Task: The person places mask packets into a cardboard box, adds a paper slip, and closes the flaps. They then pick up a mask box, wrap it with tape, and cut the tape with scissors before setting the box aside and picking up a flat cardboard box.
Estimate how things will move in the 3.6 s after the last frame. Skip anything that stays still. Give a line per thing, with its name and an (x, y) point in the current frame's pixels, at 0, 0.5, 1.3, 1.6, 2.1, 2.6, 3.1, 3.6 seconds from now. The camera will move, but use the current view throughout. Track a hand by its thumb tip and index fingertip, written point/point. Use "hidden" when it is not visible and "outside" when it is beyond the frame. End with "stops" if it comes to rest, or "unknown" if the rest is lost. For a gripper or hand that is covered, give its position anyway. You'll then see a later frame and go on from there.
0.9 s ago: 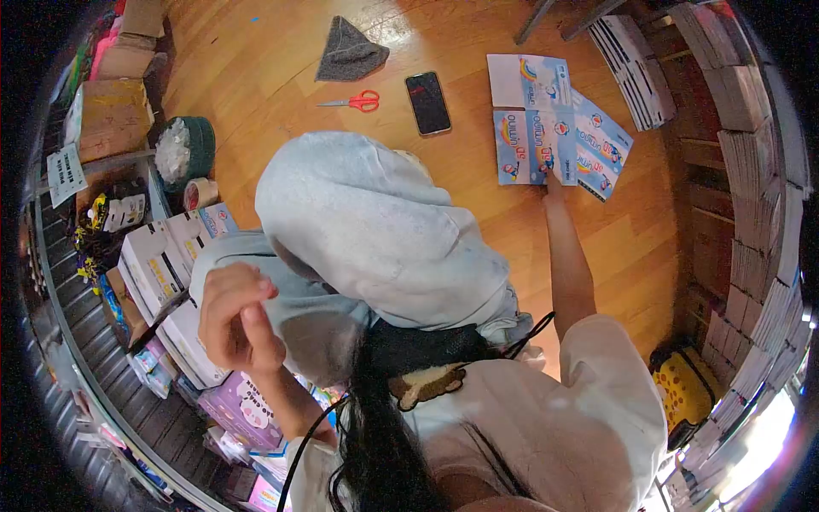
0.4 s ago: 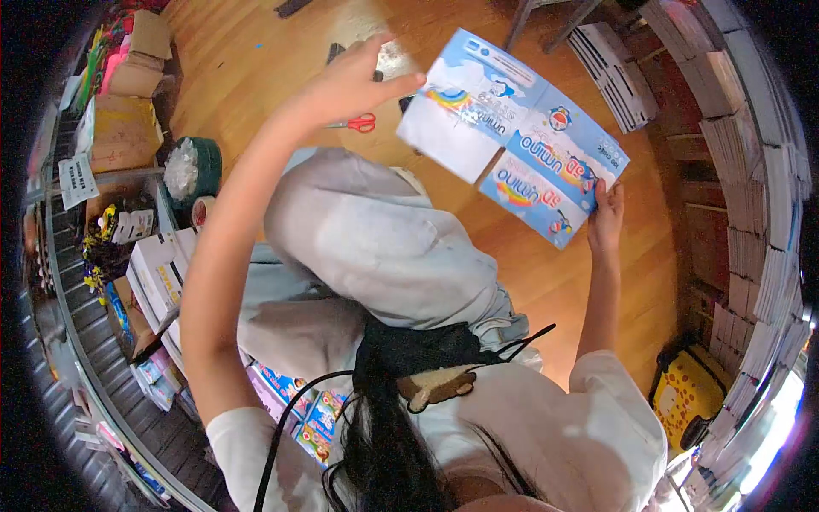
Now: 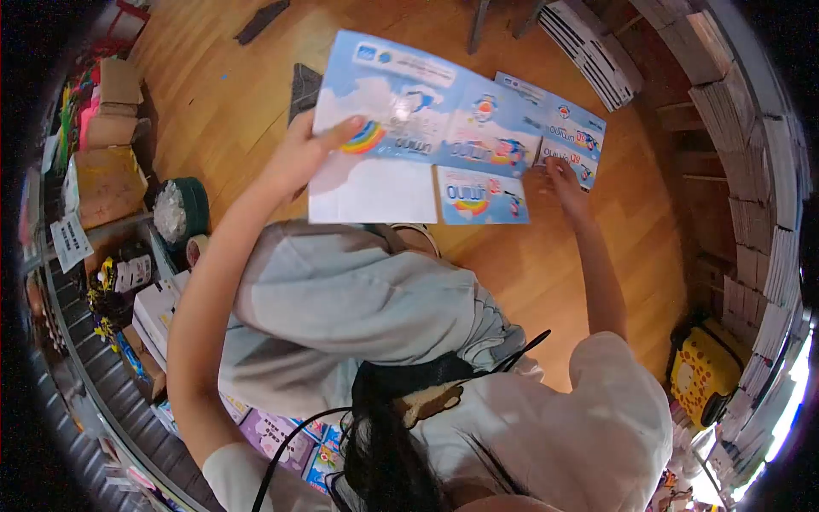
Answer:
flattened blue Umino mask box: (422, 131) (380, 123) (399, 121) (406, 126) (456, 124) (604, 63) stops
flattened blue Umino mask box: (555, 128) (544, 123) (423, 143) (419, 143) hidden hidden hidden hidden
left hand: (362, 120)/(360, 122) (325, 114)/(324, 121) (298, 108)/(295, 102) (312, 130)/(310, 121) (342, 109)/(339, 110) (381, 103)/(363, 122) (399, 87)/(378, 111) (402, 68)/(392, 99)
right hand: (551, 164)/(553, 160) (570, 162)/(584, 156) (545, 168)/(534, 149) (557, 165)/(537, 151) (549, 174)/(543, 163) (645, 113)/(646, 112) (648, 116)/(645, 116) (592, 97)/(592, 96)

